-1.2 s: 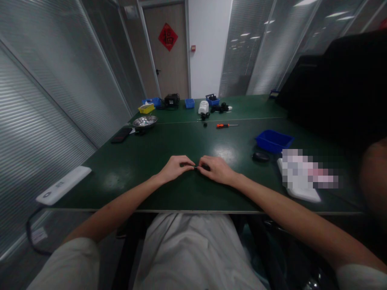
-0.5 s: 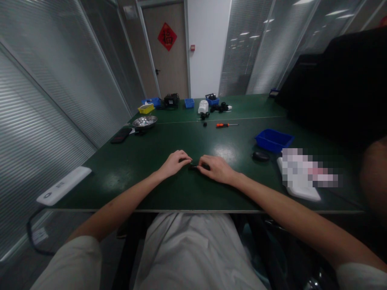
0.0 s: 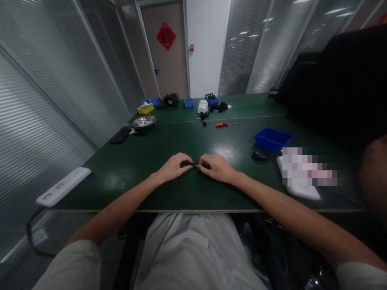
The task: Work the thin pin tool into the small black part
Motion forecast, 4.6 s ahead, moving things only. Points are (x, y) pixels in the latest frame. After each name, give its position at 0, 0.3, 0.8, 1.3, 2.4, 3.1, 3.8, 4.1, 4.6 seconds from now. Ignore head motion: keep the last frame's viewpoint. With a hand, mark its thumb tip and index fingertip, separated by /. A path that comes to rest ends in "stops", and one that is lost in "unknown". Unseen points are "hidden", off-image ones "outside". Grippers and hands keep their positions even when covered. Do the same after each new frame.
small black part: (189, 164) (171, 152) (111, 149) (108, 150) (108, 150) (130, 143) (190, 164) stops
left hand: (192, 167)/(194, 165) (172, 156)/(175, 152) (113, 153)/(114, 149) (109, 151)/(110, 149) (109, 152)/(108, 150) (131, 146)/(132, 145) (191, 168)/(193, 164) stops

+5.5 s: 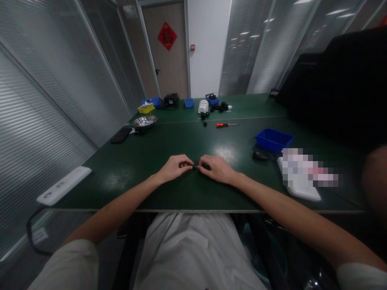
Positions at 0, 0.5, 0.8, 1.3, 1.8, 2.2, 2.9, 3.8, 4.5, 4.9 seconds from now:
small black part: (190, 166) (191, 166) (191, 166) (192, 165) (192, 166) (193, 165) (153, 147) (110, 150) stops
left hand: (192, 168)/(194, 166) (193, 168)/(195, 167) (193, 168)/(195, 166) (194, 167)/(194, 165) (191, 162)/(191, 160) (192, 168)/(196, 164) (155, 150)/(157, 145) (112, 151)/(112, 148) stops

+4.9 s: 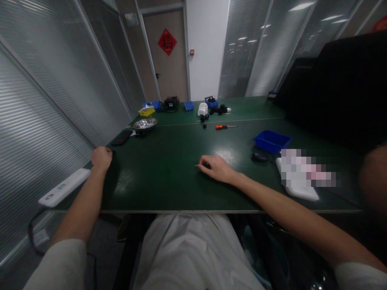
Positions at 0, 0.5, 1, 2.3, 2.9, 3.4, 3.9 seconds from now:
small black part: (112, 152) (165, 153) (192, 166) stops
left hand: (113, 153)/(112, 153) (164, 154)/(165, 153) (193, 169)/(196, 165) (193, 168)/(195, 167) (194, 170)/(196, 169) (194, 169)/(196, 168) (192, 165)/(193, 164)

